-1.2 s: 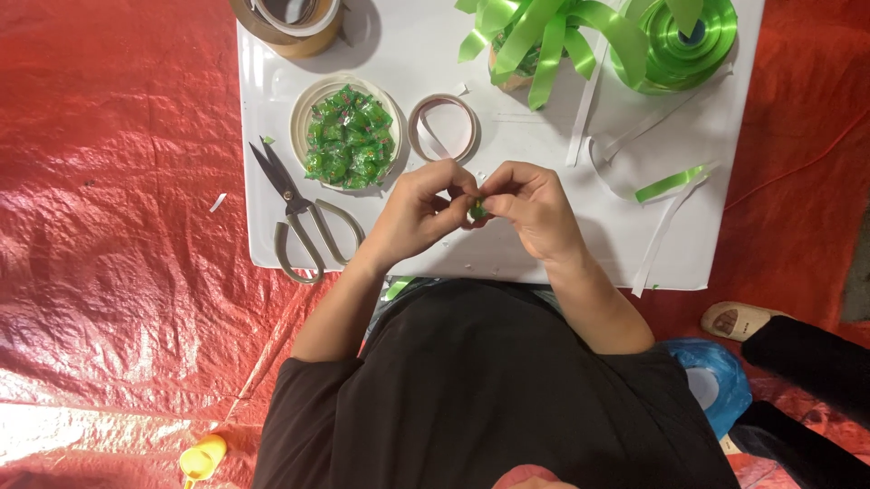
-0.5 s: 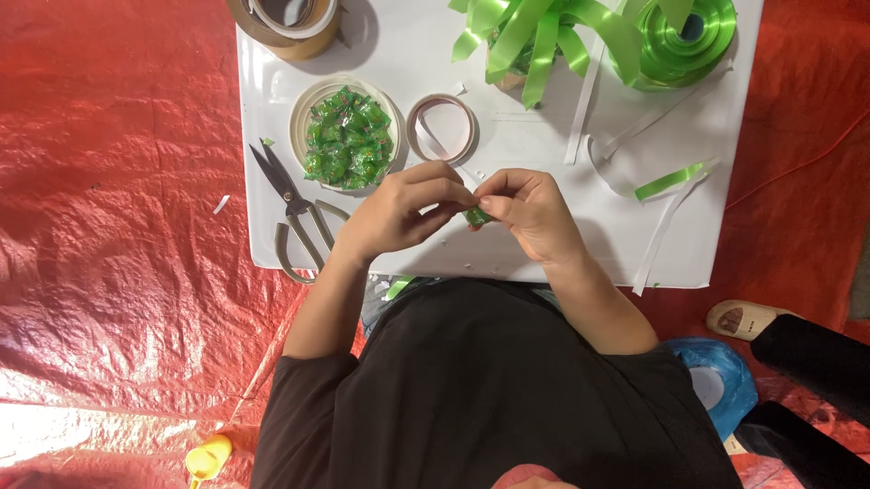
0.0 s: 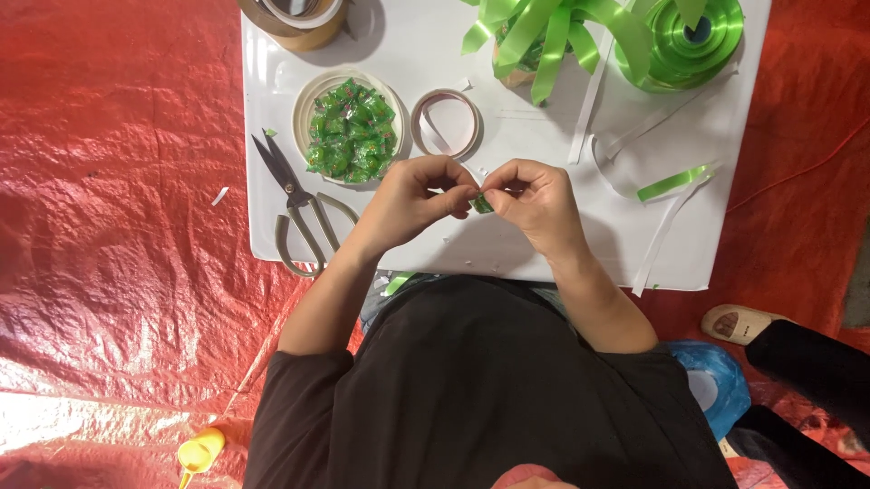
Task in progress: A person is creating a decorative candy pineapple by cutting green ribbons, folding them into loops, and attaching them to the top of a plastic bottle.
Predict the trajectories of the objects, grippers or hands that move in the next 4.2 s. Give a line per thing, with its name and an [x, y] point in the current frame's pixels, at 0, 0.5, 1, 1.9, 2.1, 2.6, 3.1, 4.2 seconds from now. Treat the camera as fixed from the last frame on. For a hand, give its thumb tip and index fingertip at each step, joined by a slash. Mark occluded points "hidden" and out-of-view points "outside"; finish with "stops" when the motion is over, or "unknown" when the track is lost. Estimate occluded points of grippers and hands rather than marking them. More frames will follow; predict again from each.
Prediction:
green wrapped candy: [481, 202] [481, 206] [482, 200] [475, 193] [475, 190] [471, 188] [480, 180] [463, 189]
left hand: [475, 194]/[472, 192] [478, 200]/[475, 197] [476, 194]/[471, 188] [470, 182]/[470, 182] [474, 182]/[468, 179] [468, 175]/[466, 177] [477, 174]/[477, 172] [446, 182]/[449, 188]
right hand: [484, 194]/[484, 187] [484, 198]/[485, 194] [486, 196]/[486, 191] [476, 178]/[482, 179] [478, 178]/[480, 179] [473, 174]/[477, 175] [478, 164]/[482, 168] [468, 178]/[473, 186]

